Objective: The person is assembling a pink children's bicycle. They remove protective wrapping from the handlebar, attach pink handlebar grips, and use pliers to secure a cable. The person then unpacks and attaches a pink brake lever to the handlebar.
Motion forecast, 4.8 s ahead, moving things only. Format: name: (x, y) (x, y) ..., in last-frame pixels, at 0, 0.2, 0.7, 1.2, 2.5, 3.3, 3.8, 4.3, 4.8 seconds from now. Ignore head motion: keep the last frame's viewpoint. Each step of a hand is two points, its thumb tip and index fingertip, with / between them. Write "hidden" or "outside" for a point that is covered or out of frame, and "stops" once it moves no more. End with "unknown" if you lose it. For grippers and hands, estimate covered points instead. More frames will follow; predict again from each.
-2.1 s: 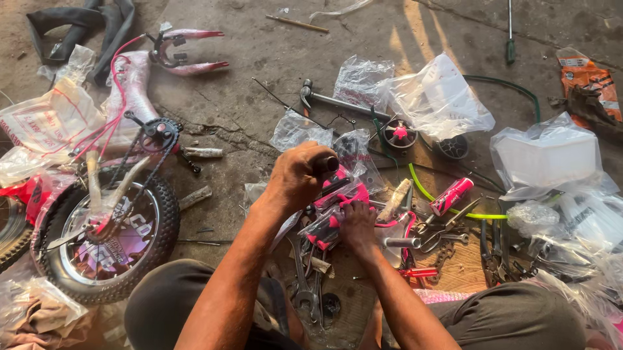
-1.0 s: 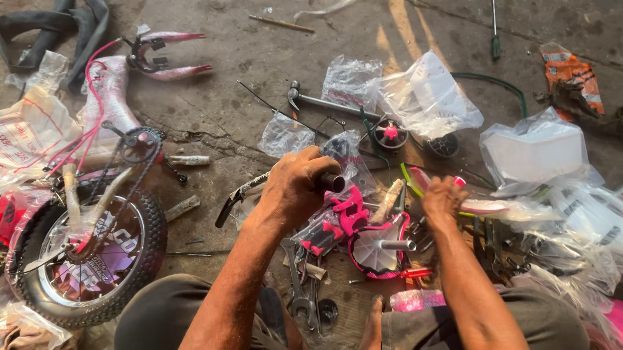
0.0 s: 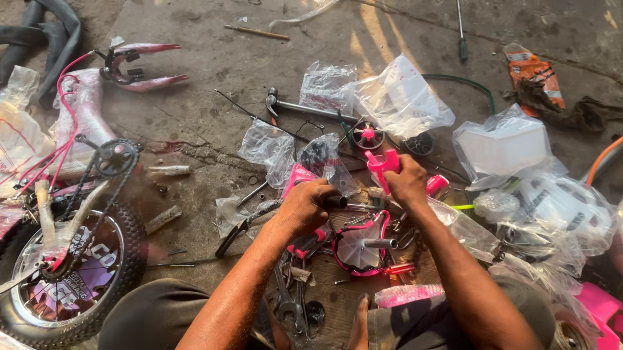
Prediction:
black handlebar with plastic wrapping: (273, 210) (277, 209) (286, 212) (290, 209) (284, 214) (296, 216) (297, 217) (301, 214) (305, 213)
pink brake lever: (383, 166) (390, 184) (382, 185) (393, 184) (375, 205) (395, 205) (384, 204) (376, 184) (383, 178)
left hand: (327, 209)/(337, 197) (346, 208)/(348, 185) (358, 207)/(359, 163) (365, 210)/(351, 198) (346, 216)/(350, 199) (351, 239)/(357, 229) (357, 230)/(366, 212) (359, 227)/(366, 217) (363, 222)/(366, 213)
right hand: (385, 172)/(393, 160) (393, 183)/(395, 166) (375, 185)/(370, 172) (385, 190)/(383, 174) (371, 226)/(354, 202) (382, 212)/(379, 202) (382, 214)/(371, 221) (372, 213)/(363, 225) (375, 212)/(365, 217)

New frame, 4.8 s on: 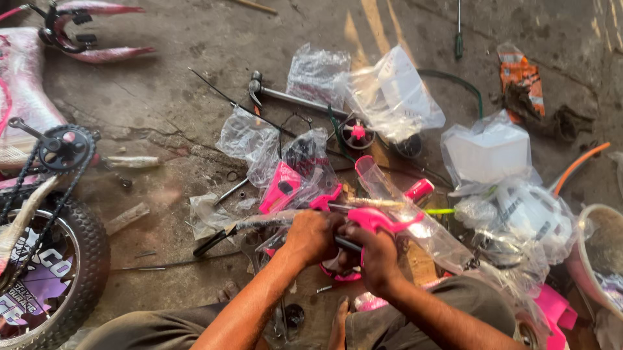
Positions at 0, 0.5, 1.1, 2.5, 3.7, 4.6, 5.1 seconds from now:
black handlebar with plastic wrapping: (274, 221) (270, 217) (269, 217) (267, 222) (264, 222) (286, 219) (287, 218)
pink brake lever: (375, 221) (359, 219) (362, 226) (330, 210) (315, 199) (320, 188) (330, 184)
black and pink handlebar grip: hidden hidden hidden hidden hidden (367, 222) (346, 212)
small clear plastic bag: hidden hidden hidden hidden hidden (366, 230) (337, 234)
left hand: (337, 234)/(340, 225) (336, 234)/(337, 220) (335, 233)/(333, 221) (313, 224)/(316, 217) (314, 227)/(304, 213) (317, 218)/(311, 206) (324, 216)/(321, 213)
right hand: (352, 230)/(341, 233) (340, 228)/(337, 233) (340, 238)/(337, 239) (306, 223)/(306, 228) (276, 259)/(268, 241) (375, 231)/(373, 205) (349, 216)/(342, 206)

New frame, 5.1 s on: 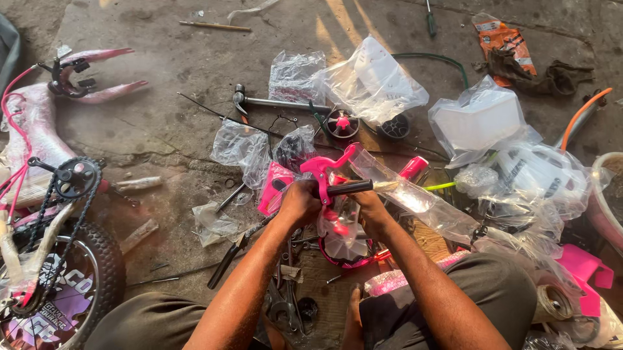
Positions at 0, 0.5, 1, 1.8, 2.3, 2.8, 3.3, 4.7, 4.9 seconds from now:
black handlebar with plastic wrapping: (287, 209) (288, 212) (292, 218) (320, 236) (313, 235) (285, 229) (262, 218) (283, 220) (295, 207)
pink brake lever: (322, 170) (328, 174) (332, 182) (345, 206) (340, 207) (334, 196) (304, 189) (339, 171) (353, 155)
black and pink handlebar grip: (343, 194) (399, 181) (405, 209) (416, 202) (380, 216) (363, 219) (320, 211) (362, 192) (378, 170)
left hand: (321, 200)/(319, 198) (324, 202)/(324, 199) (322, 209)/(323, 205) (347, 232)/(352, 229) (342, 230)/(356, 219) (325, 222)/(321, 213) (315, 218)/(308, 207) (324, 210)/(319, 196) (309, 213)/(300, 200)
right hand: (345, 197)/(339, 189) (403, 176)/(406, 165) (402, 219)/(397, 206) (410, 216)/(401, 202) (377, 229)/(369, 217) (356, 217)/(359, 222) (318, 222)/(321, 212) (374, 199)/(373, 181) (385, 175)/(393, 155)

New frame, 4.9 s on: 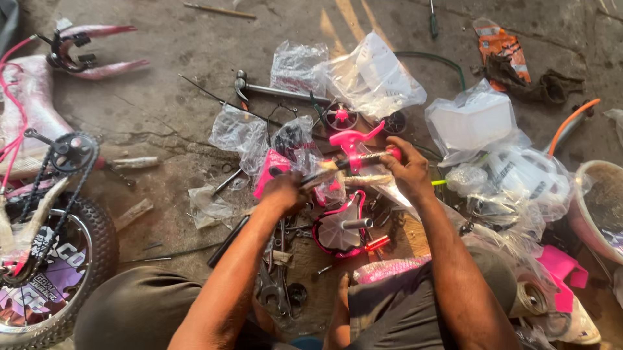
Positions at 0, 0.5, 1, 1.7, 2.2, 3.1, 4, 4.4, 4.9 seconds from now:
black handlebar with plastic wrapping: (292, 190) (264, 155) (228, 202) (233, 197) (238, 194) (262, 192) (259, 187) (266, 190) (265, 185)
pink brake lever: (350, 142) (244, 60) (186, 171) (180, 165) (181, 178) (208, 168) (204, 161) (212, 171) (208, 162)
pink brake lever: hidden (321, 188) (321, 188) (314, 186) (317, 178) (346, 160) (338, 156) (346, 153) (332, 163)
black and pink handlebar grip: (374, 157) (277, 40) (197, 157) (192, 152) (186, 156) (216, 149) (211, 141) (218, 154) (215, 143)
small clear plastic bag: hidden (313, 188) (313, 188) (331, 176) (328, 163) stops
left hand: (305, 196)/(297, 184) (270, 170)/(259, 158) (244, 184)/(231, 181) (302, 172)/(288, 181) (304, 184)/(301, 180) (322, 194)/(319, 190) (321, 192)/(315, 178) (316, 189)/(315, 182) (327, 190)/(312, 182)
right hand: (381, 162)/(389, 143) (347, 169)/(349, 159) (311, 224)/(294, 212) (313, 203)/(314, 195) (311, 187)/(315, 180) (335, 172)/(329, 180) (321, 170)/(314, 179) (363, 196)/(334, 166) (344, 201)/(317, 175)

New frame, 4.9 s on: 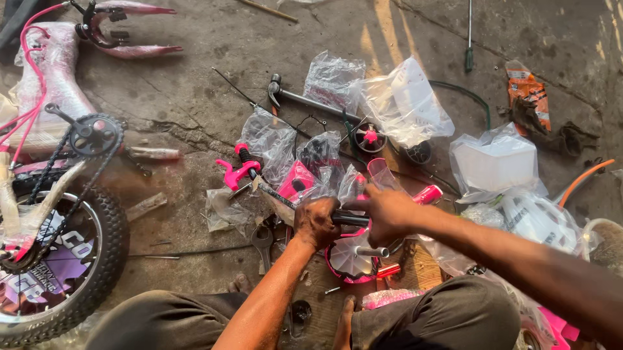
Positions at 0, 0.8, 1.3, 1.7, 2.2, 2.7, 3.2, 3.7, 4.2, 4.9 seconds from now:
black handlebar with plastic wrapping: (288, 206) (291, 209) (296, 209) (298, 213) (292, 217) (290, 210) (291, 211) (287, 208) (290, 206) (297, 211)
pink brake lever: (235, 173) (236, 186) (240, 181) (238, 189) (238, 184) (240, 180) (237, 183) (237, 178) (236, 178) (243, 180)
pink brake lever: (364, 199) (357, 197) (336, 208) (337, 207) (338, 249) (333, 234) (332, 236) (330, 240) (333, 234) (333, 235)
black and pink handlebar grip: (245, 156) (244, 171) (250, 165) (249, 173) (248, 168) (249, 163) (249, 166) (248, 162) (248, 162) (253, 163)
black and pink handlebar grip: (358, 185) hidden hidden hidden hidden (356, 195) (340, 180) (338, 178) (403, 173) (418, 235)
small clear plastic bag: (350, 185) (350, 185) (350, 185) (350, 185) (350, 185) (353, 193) (374, 179) (400, 114) stops
left hand: (350, 223)/(336, 211) (344, 213)/(342, 201) (346, 219)/(340, 219) (339, 215)/(334, 220) (330, 216)/(322, 212) (329, 216)/(321, 213) (327, 215)/(322, 211) (333, 217)/(319, 217) stops
right hand: (371, 241)/(345, 208) (346, 216)/(336, 200) (354, 223)/(364, 216) (346, 216)/(362, 206) (361, 239)/(361, 229) (356, 214)/(359, 208) (381, 203)/(378, 203) (341, 189)/(344, 173) (425, 173)/(425, 146) (431, 252)/(415, 223)

